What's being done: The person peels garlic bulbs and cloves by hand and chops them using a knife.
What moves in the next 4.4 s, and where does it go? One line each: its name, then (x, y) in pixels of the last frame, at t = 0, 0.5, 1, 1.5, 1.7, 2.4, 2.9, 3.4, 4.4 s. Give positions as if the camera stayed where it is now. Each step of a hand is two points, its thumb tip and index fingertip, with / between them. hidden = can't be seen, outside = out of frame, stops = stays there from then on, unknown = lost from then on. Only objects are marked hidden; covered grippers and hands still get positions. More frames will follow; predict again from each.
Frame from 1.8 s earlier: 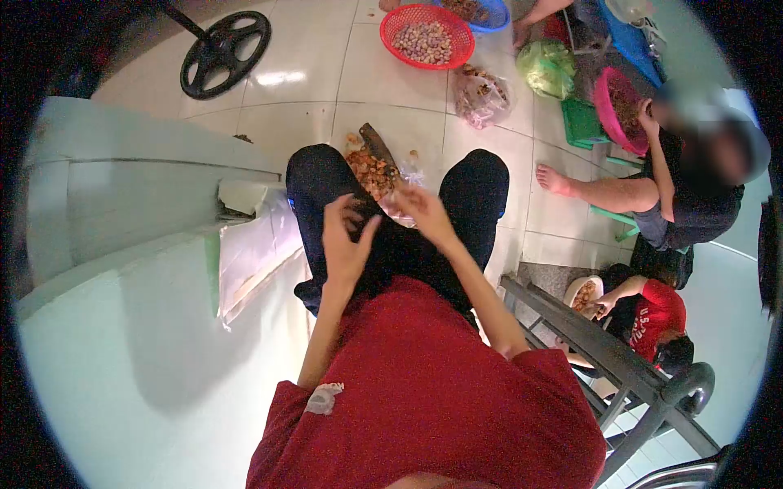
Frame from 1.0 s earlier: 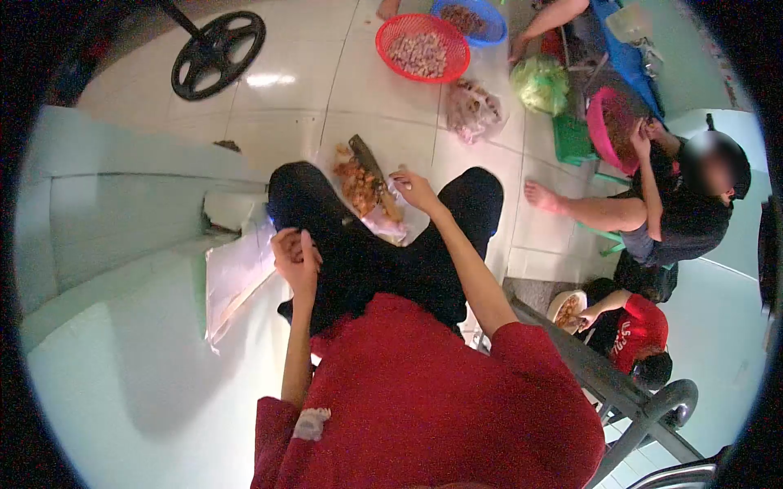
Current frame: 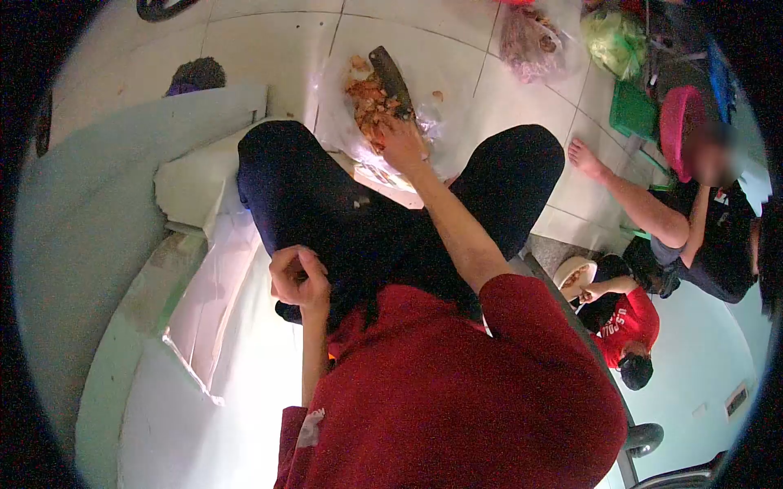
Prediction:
small garlic bulb: hidden hidden hidden hidden hidden hidden (529, 253) (556, 266) hidden
left hand: (300, 246)/(296, 247) (298, 249)/(296, 251) (298, 248)/(296, 248) (286, 250)/(289, 252) (290, 242)/(293, 244) (394, 231)/(381, 213) (379, 214)/(378, 202) (414, 152)/(415, 134) (333, 173)/(305, 158)
right hand: (389, 143)/(386, 121) (384, 127)/(390, 115) (402, 139)/(407, 127) (431, 108)/(428, 96) (429, 105)/(428, 99) (489, 173)/(468, 154) (548, 273)/(530, 250) (570, 292)/(562, 262) (580, 180)/(577, 174)

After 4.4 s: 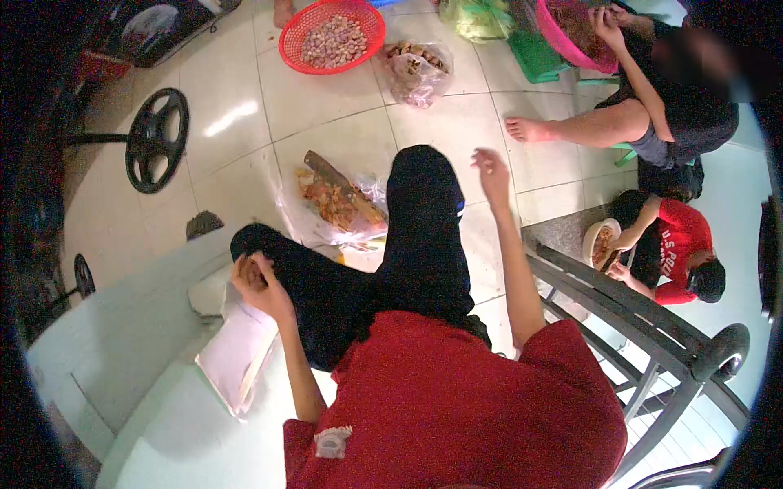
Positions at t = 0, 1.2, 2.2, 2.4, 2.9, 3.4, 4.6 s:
small garlic bulb: hidden hidden (237, 345) (221, 362) (256, 393) (273, 417) (276, 318)
left hand: (260, 256)/(245, 255) (261, 246)/(248, 247) (235, 360)/(222, 337) (216, 377)/(210, 349) (251, 402)/(232, 388) (259, 426)/(256, 407) (249, 318)/(261, 307)
right hand: (479, 154)/(477, 150) (434, 151)/(438, 151) (301, 255)/(299, 239) (319, 222)/(315, 212) (268, 388)/(245, 384) (288, 404)/(266, 415) (328, 235)/(322, 234)

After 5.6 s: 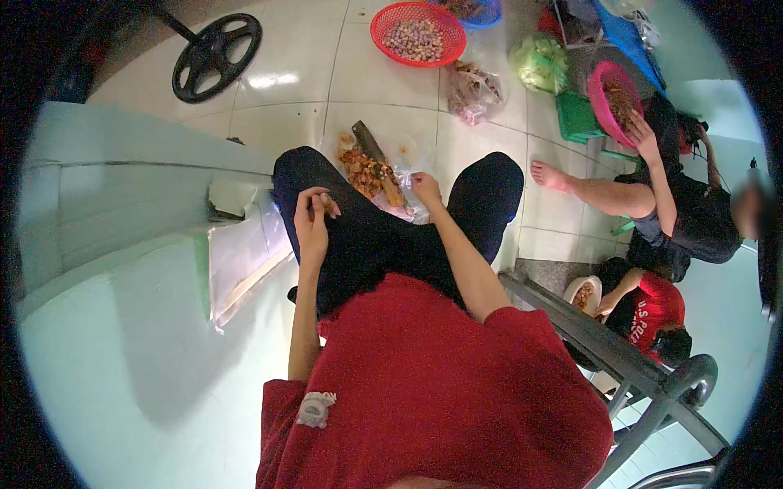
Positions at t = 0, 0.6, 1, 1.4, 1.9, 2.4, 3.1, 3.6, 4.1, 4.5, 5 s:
small garlic bulb: (327, 203) (379, 187) (391, 186) (393, 190) (380, 189) (334, 193) (363, 194) (378, 209) (382, 216) (375, 214) (361, 205)
left hand: (318, 194)/(327, 192) (368, 185)/(372, 176) (395, 190)/(386, 169) (389, 193)/(377, 164) (378, 193)/(356, 166) (330, 194)/(324, 185) (364, 202)/(350, 184) (372, 214)/(362, 202) (377, 217)/(368, 194) (358, 214)/(368, 193) (356, 213)/(356, 189)
right hand: (410, 178)/(412, 172) (401, 202)/(401, 184) (414, 201)/(422, 188) (419, 198)/(418, 184) (422, 188)/(415, 182) (375, 169)/(380, 163) (387, 208)/(388, 190) (409, 228)/(402, 208) (407, 226)/(414, 212) (410, 220)/(415, 206) (406, 208)/(407, 192)

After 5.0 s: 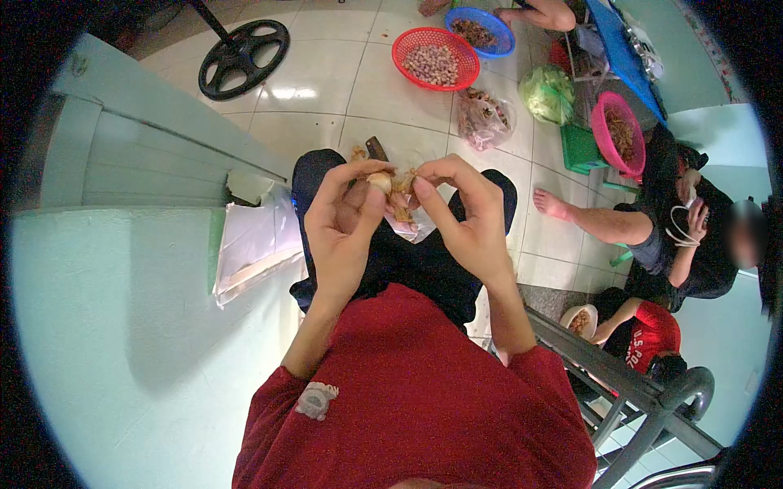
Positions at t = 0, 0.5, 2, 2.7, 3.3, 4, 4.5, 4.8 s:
small garlic bulb: (379, 182) (378, 179) (399, 181) (393, 179) (331, 162) (376, 181) (383, 193) (386, 190)
left hand: (374, 187)/(376, 168) (380, 187)/(367, 159) (393, 192)/(379, 160) (392, 188)/(391, 168) (326, 167)/(339, 143) (368, 185)/(370, 167) (382, 196)/(381, 177) (381, 193)/(384, 176)
right hand: (418, 188)/(419, 175) (404, 193)/(413, 172) (417, 183)/(422, 174) (426, 181)/(427, 176) (382, 182)/(385, 174) (395, 190)/(392, 161) (406, 205)/(401, 184) (407, 192)/(403, 174)

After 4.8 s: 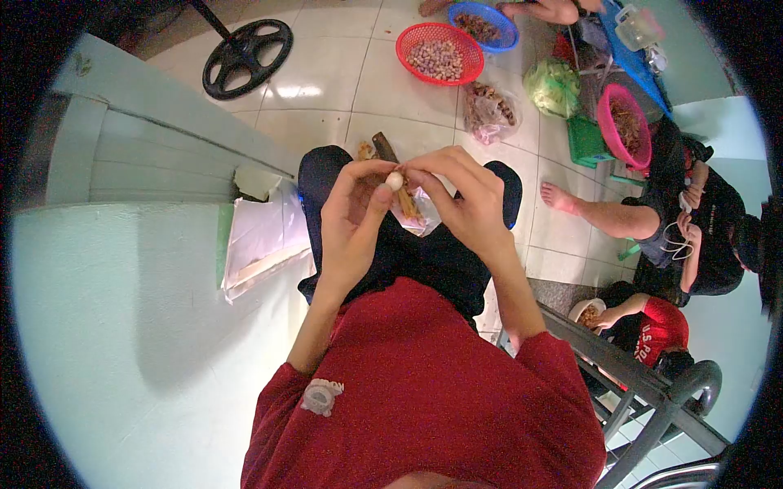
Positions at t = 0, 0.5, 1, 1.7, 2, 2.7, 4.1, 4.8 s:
small garlic bulb: (394, 181) (378, 178) (399, 200) hidden hidden hidden hidden hidden
brown-skinned garlic clove: hidden hidden hidden hidden hidden hidden (405, 127) (413, 148)
left hand: (389, 184)/(392, 167) (377, 182)/(365, 162) (402, 206)/(389, 186) (342, 183)/(335, 170) (329, 175)/(332, 169) (328, 166)/(333, 163) (347, 182)/(338, 183) (405, 158)/(399, 138)
right hand: (415, 183)/(410, 165) (390, 174)/(388, 158) (403, 205)/(398, 199) (433, 99)/(438, 89) (410, 223)/(407, 199) (399, 205)/(395, 192) (408, 133)/(406, 133) (422, 159)/(437, 144)

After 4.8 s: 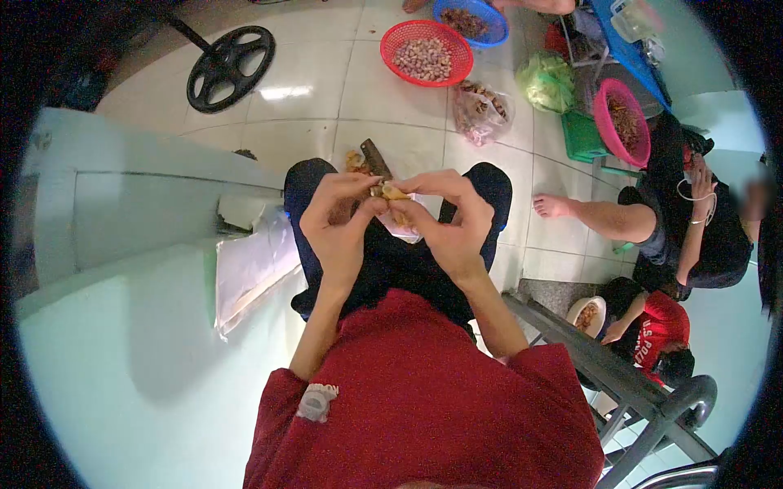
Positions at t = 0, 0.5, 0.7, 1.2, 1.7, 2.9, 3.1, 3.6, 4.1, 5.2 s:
brown-skinned garlic clove: (387, 191) (387, 221) (384, 219) (391, 222) (377, 202) (382, 193) (374, 192) (368, 187) (367, 195) (377, 188)
left hand: (381, 199)/(372, 179) (388, 234)/(376, 215) (386, 232)/(372, 215) (386, 228)/(380, 214) (378, 208)/(371, 194) (369, 203)/(369, 199) (361, 200)/(359, 193) (348, 189)/(356, 177) (351, 199)/(354, 186) (368, 205)/(366, 193)
right hand: (397, 202)/(411, 187) (398, 215)/(444, 212) (395, 212)/(435, 210) (395, 212)/(407, 210) (388, 191)/(408, 190) (381, 196)/(391, 194) (379, 183)/(388, 190) (380, 181)/(393, 187) (390, 178)/(410, 180) (393, 180)/(401, 182)

